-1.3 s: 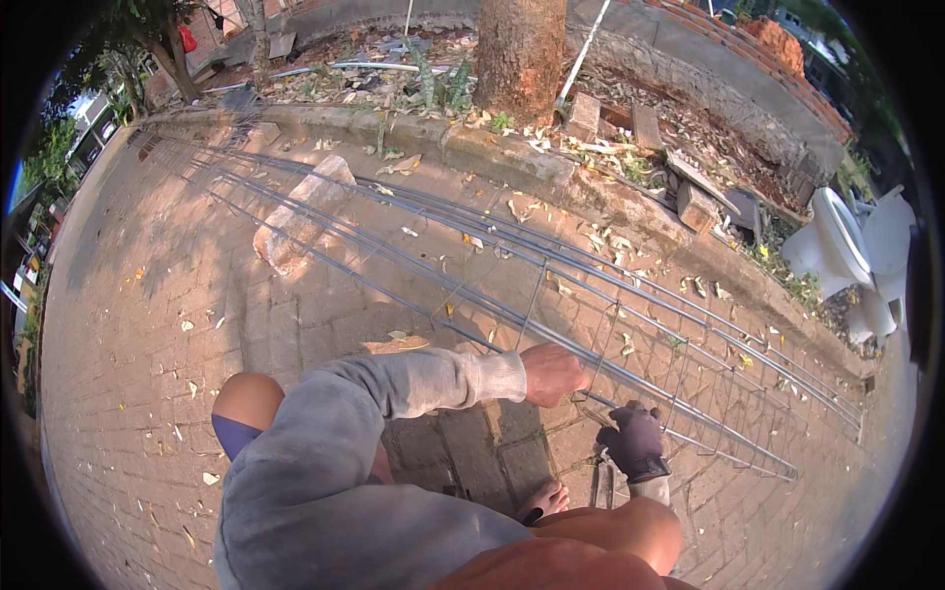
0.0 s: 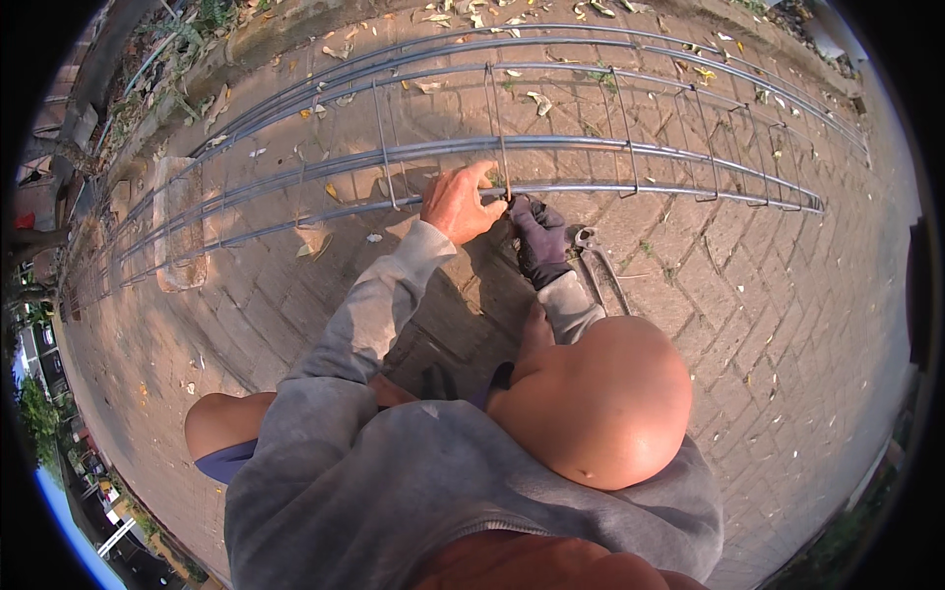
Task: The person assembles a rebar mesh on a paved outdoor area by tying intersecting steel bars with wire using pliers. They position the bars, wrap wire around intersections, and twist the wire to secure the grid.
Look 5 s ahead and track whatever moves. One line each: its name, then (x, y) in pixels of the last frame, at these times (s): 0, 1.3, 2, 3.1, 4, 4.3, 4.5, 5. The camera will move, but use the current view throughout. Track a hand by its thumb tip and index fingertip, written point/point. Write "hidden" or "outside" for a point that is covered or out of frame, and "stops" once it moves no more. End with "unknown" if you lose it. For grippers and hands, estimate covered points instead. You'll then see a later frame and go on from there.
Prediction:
thin tie wire: (509, 205) (515, 210) (504, 208) (512, 216) (513, 227) (511, 216) (509, 212) (508, 220)
left hand: (503, 194)/(495, 179) (503, 186)/(495, 178) (517, 187)/(504, 196) (499, 212)/(515, 191) (506, 200)/(498, 197) (496, 206)/(497, 201) (495, 222)/(499, 219) (493, 214)/(482, 196)
right hand: (516, 203)/(508, 209) (507, 207)/(505, 215) (513, 207)/(514, 207) (515, 217)/(512, 223) (509, 241)/(511, 234) (511, 232)/(508, 229) (515, 218)/(514, 213) (511, 227)/(513, 221)

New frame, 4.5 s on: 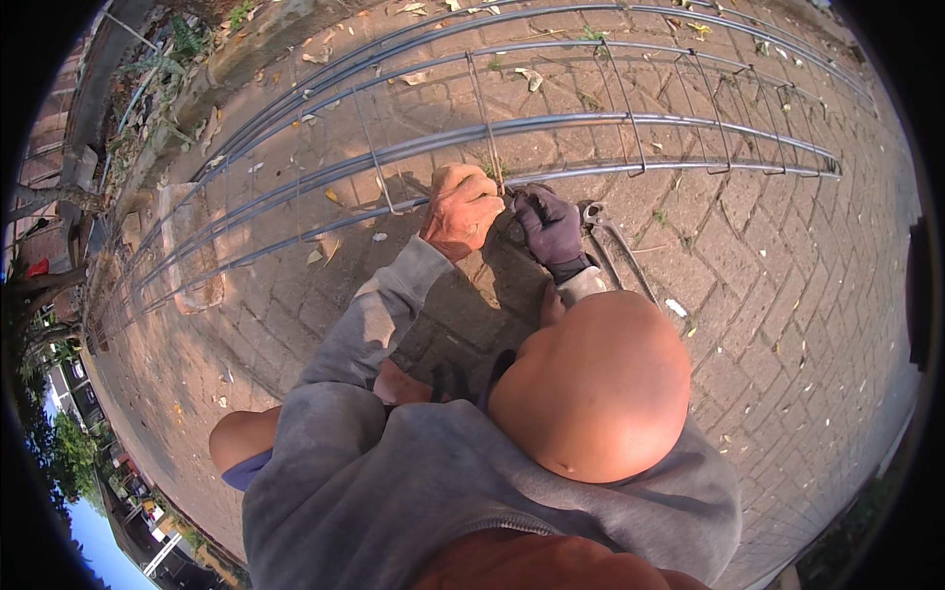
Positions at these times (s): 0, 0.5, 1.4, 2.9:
left hand: (497, 208)/(500, 204) (494, 200)/(481, 183) (497, 202)/(506, 189) (511, 213)/(510, 205)
right hand: (518, 201)/(517, 196) (515, 211)/(517, 205) (521, 211)/(515, 215) (519, 223)/(514, 211)

